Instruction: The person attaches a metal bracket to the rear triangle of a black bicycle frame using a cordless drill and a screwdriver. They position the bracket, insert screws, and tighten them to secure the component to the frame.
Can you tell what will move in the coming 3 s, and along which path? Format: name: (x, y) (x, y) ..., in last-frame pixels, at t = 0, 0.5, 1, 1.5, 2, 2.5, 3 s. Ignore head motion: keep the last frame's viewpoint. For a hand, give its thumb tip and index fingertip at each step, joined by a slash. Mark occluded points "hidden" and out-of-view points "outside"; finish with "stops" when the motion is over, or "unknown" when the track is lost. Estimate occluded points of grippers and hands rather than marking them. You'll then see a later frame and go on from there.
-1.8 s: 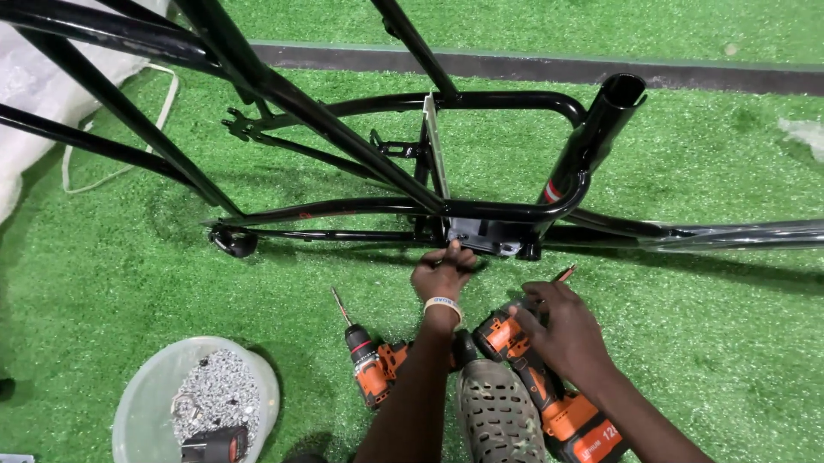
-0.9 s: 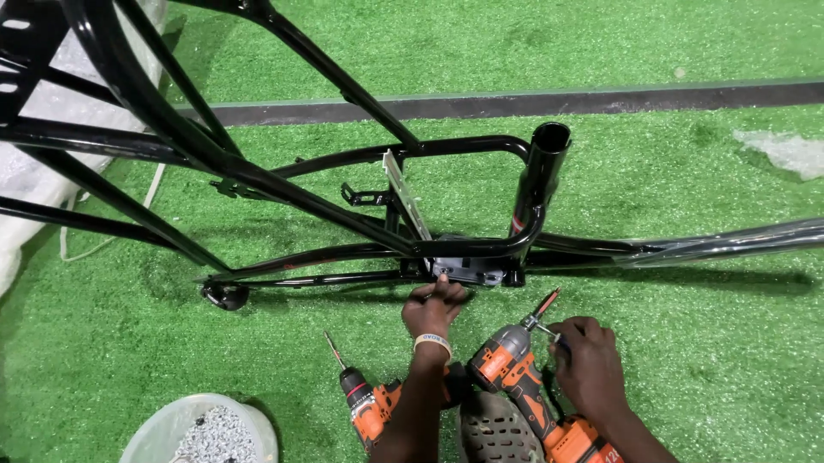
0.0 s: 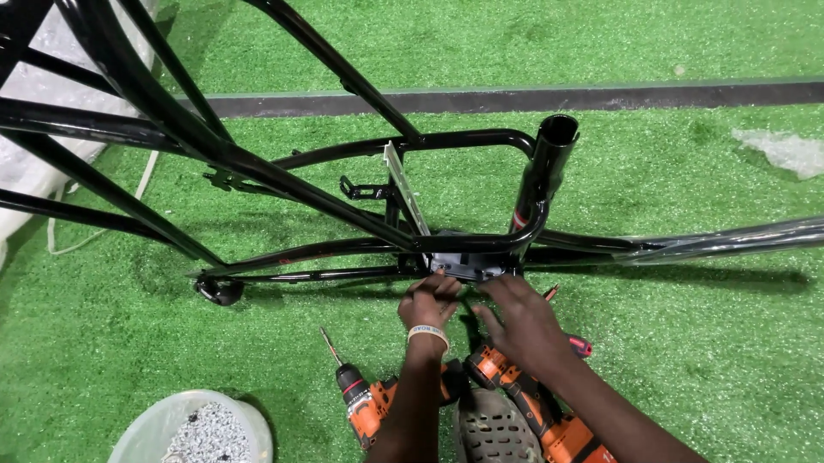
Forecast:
black slotted mounting plate: (466, 262) (451, 259) (451, 259) (451, 259) (451, 248) (445, 244) (445, 242)
left hand: (442, 275)/(430, 281) (442, 264)/(436, 275) (442, 265)/(440, 276) (443, 265)/(440, 277) (442, 271)/(430, 260) (458, 266)/(422, 250) (458, 271)/(424, 270)
right hand: (478, 306)/(478, 289) (448, 278)/(455, 235) (445, 278)/(456, 235) (442, 289)/(459, 237) (453, 258)/(460, 237) (449, 265)/(461, 231) (453, 251)/(454, 226)

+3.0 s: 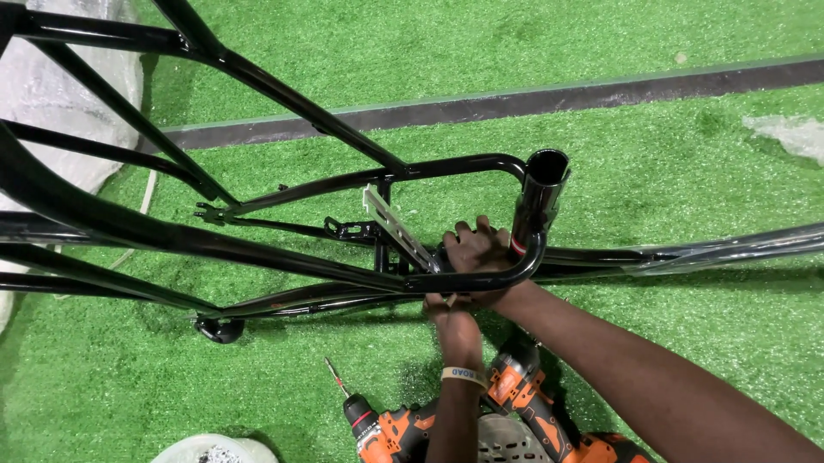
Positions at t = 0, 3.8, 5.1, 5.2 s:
left hand: (460, 296)/(426, 293) (451, 322)/(450, 336) (440, 319)/(436, 280) (441, 317)/(437, 279)
right hand: (454, 271)/(454, 244) (486, 226)/(477, 219) (446, 247)/(456, 248) (450, 249)/(454, 253)

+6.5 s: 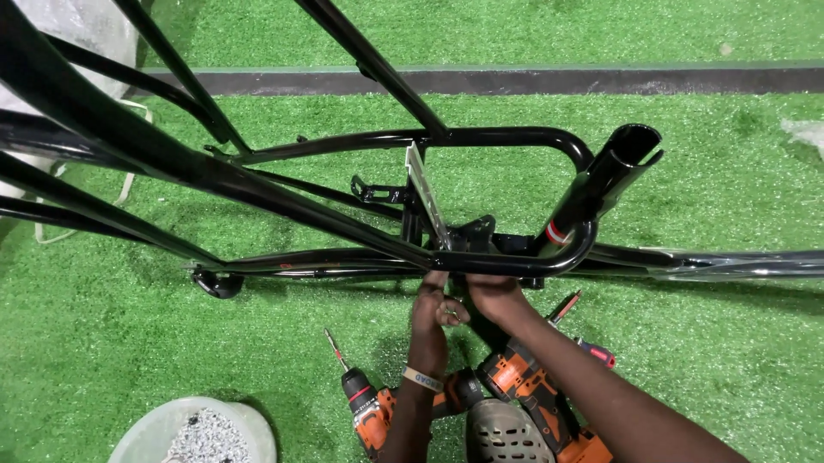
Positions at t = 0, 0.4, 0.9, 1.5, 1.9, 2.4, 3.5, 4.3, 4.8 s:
black slotted mounting plate: (472, 242) (474, 244) (474, 238) (461, 234) (471, 231) (471, 238) (480, 249) (479, 246) (492, 284)
left hand: (441, 296)/(447, 266) (439, 303)/(433, 282) (450, 299)/(440, 282) (453, 306)/(441, 288) (449, 308)/(440, 294) (445, 302)/(436, 288) (442, 303)/(437, 290) (437, 296)/(439, 290) (456, 295)/(441, 284)
right hand: (488, 259)/(496, 259) (461, 262)/(470, 262) (452, 254)/(462, 256) (454, 256)/(456, 259) (465, 249)/(470, 252) (457, 269)/(452, 262) (466, 271)/(461, 274) (466, 272)/(463, 270) (487, 285)/(489, 286)

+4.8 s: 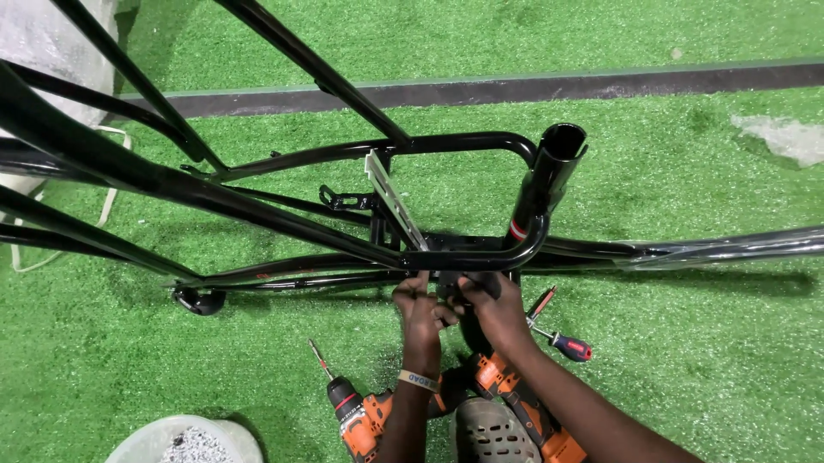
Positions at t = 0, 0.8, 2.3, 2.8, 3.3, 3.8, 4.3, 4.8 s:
black slotted mounting plate: (469, 279) (466, 314) (428, 321) stops
red and navy screwdriver: (568, 346) (568, 346) (455, 222) (458, 218) (453, 205) (439, 216) (440, 217) (446, 214)
left hand: (433, 292)/(419, 282) (428, 302)/(427, 315) (356, 193)/(365, 179) (362, 193)/(370, 188) (363, 190)/(371, 195) (350, 192)/(357, 201) (357, 197)/(364, 202) (363, 198)/(370, 201)
right hand: (462, 280)/(465, 281) (482, 320)/(501, 297) (420, 209)/(427, 214) (424, 203)/(432, 226) (427, 176)/(443, 211) (414, 216)/(428, 199) (433, 193)/(436, 230) (429, 208)/(426, 209)

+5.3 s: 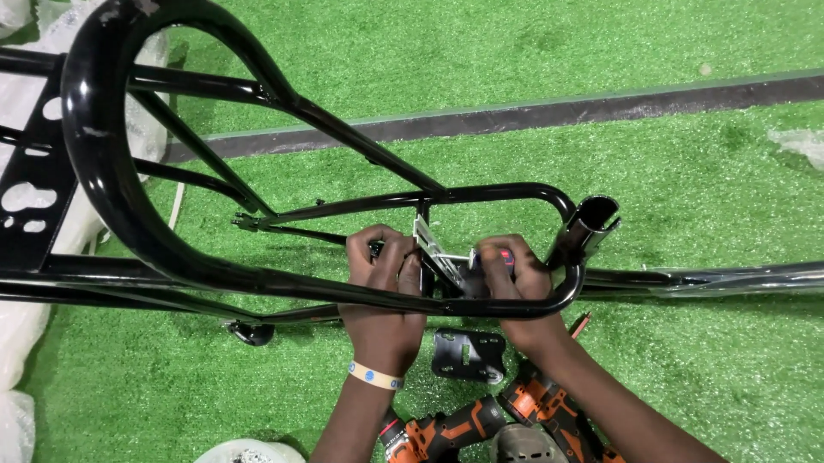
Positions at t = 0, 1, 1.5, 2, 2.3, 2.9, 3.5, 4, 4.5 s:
red and navy screwdriver: (487, 260) (486, 262) (486, 261) (487, 262) (491, 260) (488, 260) (488, 265) (494, 319) (478, 299)
right hand: (469, 261)/(466, 252) (479, 256)/(471, 258) (471, 253)/(480, 252) (479, 253)/(475, 250) (468, 273)/(481, 238) (477, 257)/(484, 244) (482, 268)/(475, 257) (474, 257)/(470, 265) (443, 261)/(443, 254)

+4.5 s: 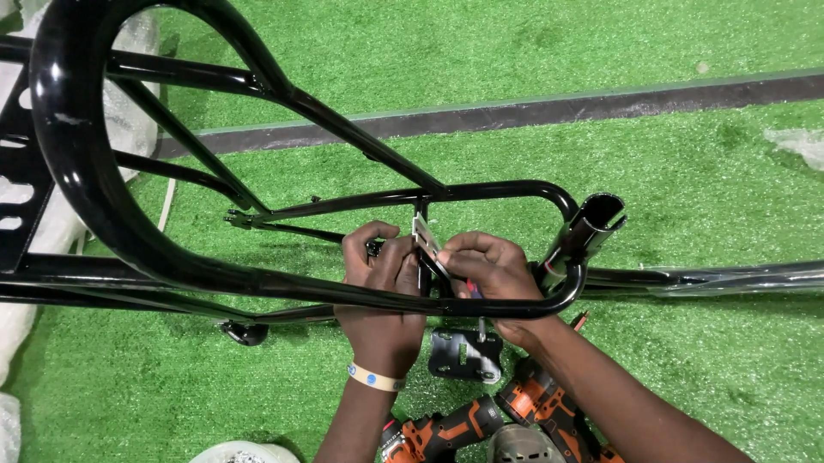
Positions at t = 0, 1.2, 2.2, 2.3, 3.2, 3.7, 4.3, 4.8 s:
red and navy screwdriver: (476, 296) (492, 270) (493, 273) (493, 271) (486, 271) (488, 270) (480, 271) (490, 267)
right hand: (441, 258)/(441, 251) (477, 255)/(479, 257) (470, 253)/(471, 280) (471, 254)/(475, 279) (475, 256)/(480, 278) (475, 253)/(477, 273) (473, 258)/(472, 274) (477, 266)/(478, 258)

